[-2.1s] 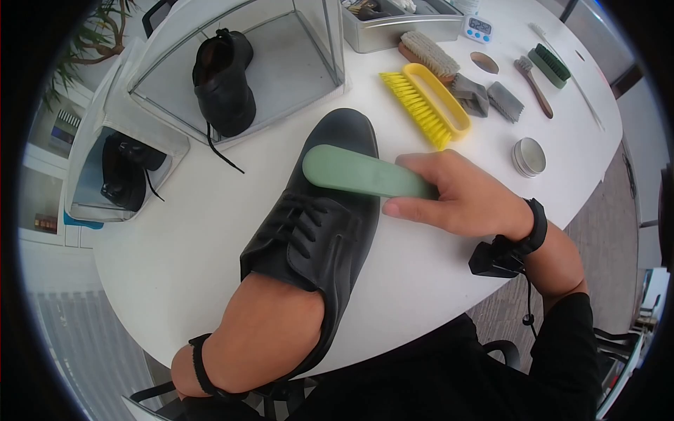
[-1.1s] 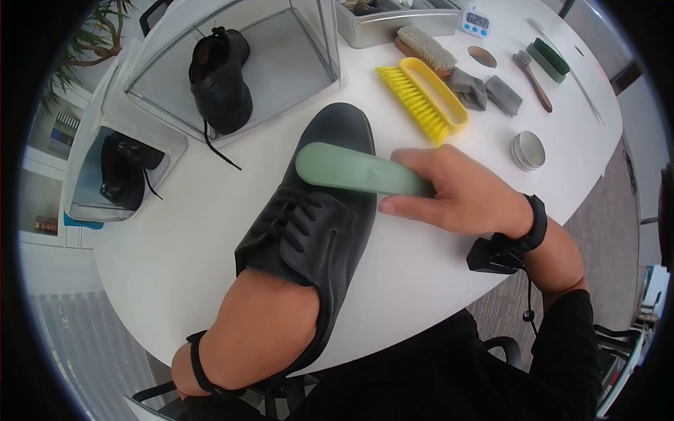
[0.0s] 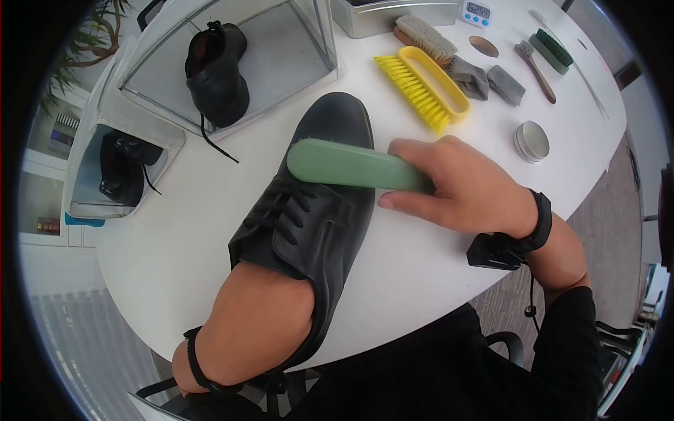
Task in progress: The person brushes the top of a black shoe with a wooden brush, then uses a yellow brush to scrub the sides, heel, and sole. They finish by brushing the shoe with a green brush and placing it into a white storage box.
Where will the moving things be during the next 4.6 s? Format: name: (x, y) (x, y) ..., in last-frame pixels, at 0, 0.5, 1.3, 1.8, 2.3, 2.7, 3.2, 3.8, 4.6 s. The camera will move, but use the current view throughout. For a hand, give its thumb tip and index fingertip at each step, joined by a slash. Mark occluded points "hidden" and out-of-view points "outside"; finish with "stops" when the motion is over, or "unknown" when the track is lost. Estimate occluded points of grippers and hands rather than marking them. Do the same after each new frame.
left hand: (302, 295)/(303, 284) (300, 306)/(304, 259) (304, 291)/(307, 277) (301, 294)/(304, 283) (304, 292)/(306, 278) (302, 293)/(307, 278) (304, 292)/(307, 276) (311, 299)/(316, 246) (300, 311)/(306, 268)

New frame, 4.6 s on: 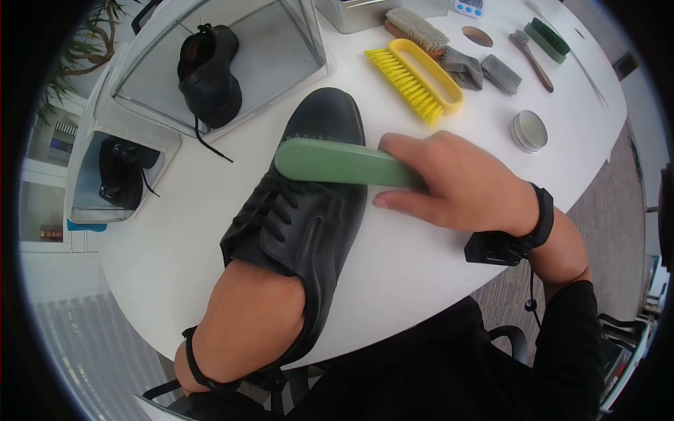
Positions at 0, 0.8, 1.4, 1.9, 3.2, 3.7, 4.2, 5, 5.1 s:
light green long-handled brush: hidden (347, 173) (319, 157) (332, 134) (366, 74) (349, 99) (354, 137) (353, 116) (361, 136)
left hand: (296, 307)/(301, 264) (301, 291)/(306, 276) (306, 286)/(315, 266) (313, 284)/(320, 267) (302, 290)/(306, 282) (300, 291)/(302, 282) (296, 293)/(293, 291) (301, 292)/(300, 284) (303, 293)/(302, 285)

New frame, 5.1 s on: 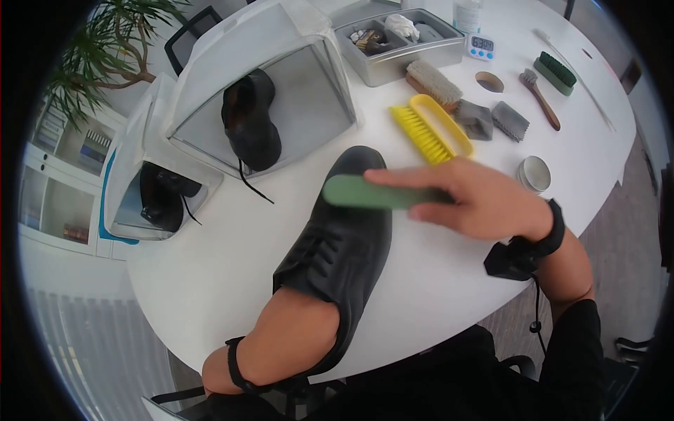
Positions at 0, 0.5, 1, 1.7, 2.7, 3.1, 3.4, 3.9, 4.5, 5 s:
light green long-handled brush: (384, 194) (375, 185) (388, 174) (374, 184) (376, 176) (377, 175) (380, 163) (364, 198) (365, 213) (381, 176)
right hand: (413, 210)/(371, 175) (407, 200)/(369, 160) (415, 197)/(375, 156) (402, 201)/(354, 159) (404, 210)/(360, 163) (400, 201)/(361, 156) (407, 192)/(374, 147) (401, 218)/(356, 173) (406, 221)/(358, 180) (403, 202)/(369, 159)

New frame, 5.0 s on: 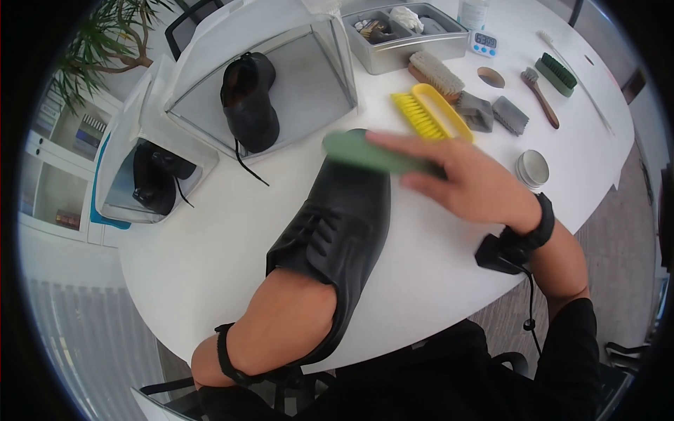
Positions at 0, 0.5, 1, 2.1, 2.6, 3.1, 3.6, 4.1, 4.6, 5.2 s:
light green long-handled brush: (382, 157) (366, 195) (389, 142) (382, 157) (376, 169) (377, 171) (378, 170) (378, 171) (375, 173) (374, 175)
left hand: (324, 303)/(326, 297) (324, 302)/(326, 296) (326, 302)/(328, 296) (324, 302)/(325, 297) (324, 302)/(324, 298) (326, 303)/(332, 282) (324, 300)/(328, 291) unknown
right hand: (404, 185)/(371, 139) (407, 225)/(353, 179) (410, 181)/(375, 134) (408, 188)/(371, 139) (409, 191)/(371, 144) (403, 197)/(363, 150) (403, 194)/(366, 147) (405, 195)/(367, 147) (402, 199)/(364, 150) (402, 201)/(364, 152)

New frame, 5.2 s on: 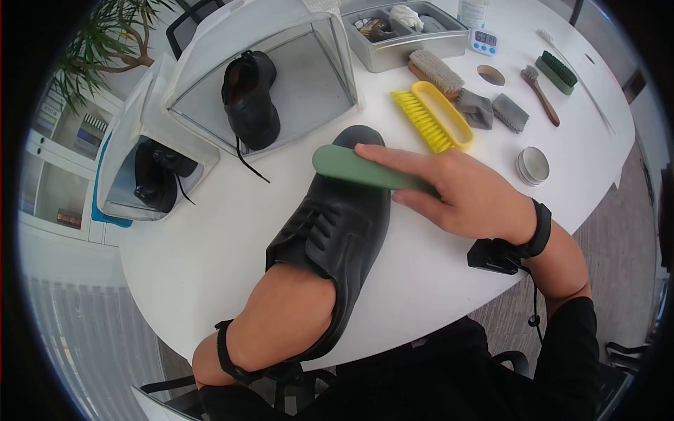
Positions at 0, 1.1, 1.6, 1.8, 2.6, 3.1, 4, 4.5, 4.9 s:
left hand: (323, 296)/(326, 288) (328, 299)/(336, 263) (325, 301)/(335, 266) unknown

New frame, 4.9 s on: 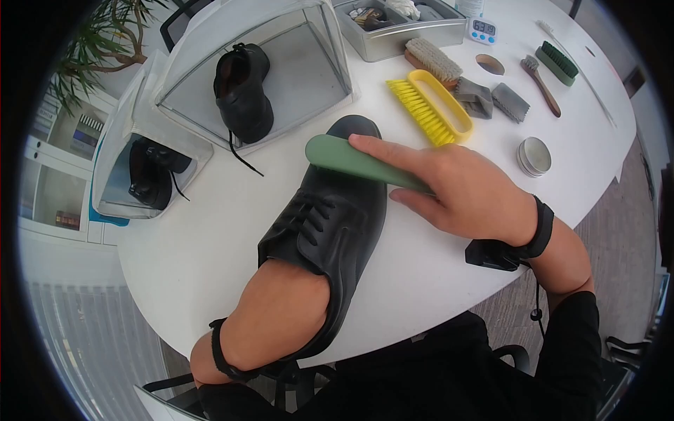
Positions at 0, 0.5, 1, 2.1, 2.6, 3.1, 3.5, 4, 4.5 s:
light green long-handled brush: (370, 163) (370, 163) (369, 164) (371, 159) (369, 170) (369, 159) (357, 182) (364, 164) (362, 164)
left hand: (317, 292)/(320, 284) (318, 292)/(321, 283) (319, 295)/(327, 262) (323, 294)/(330, 271) (326, 290)/(328, 283) (326, 291)/(333, 277) (327, 290)/(335, 276) (329, 289)/(338, 269) (329, 288)/(342, 260)

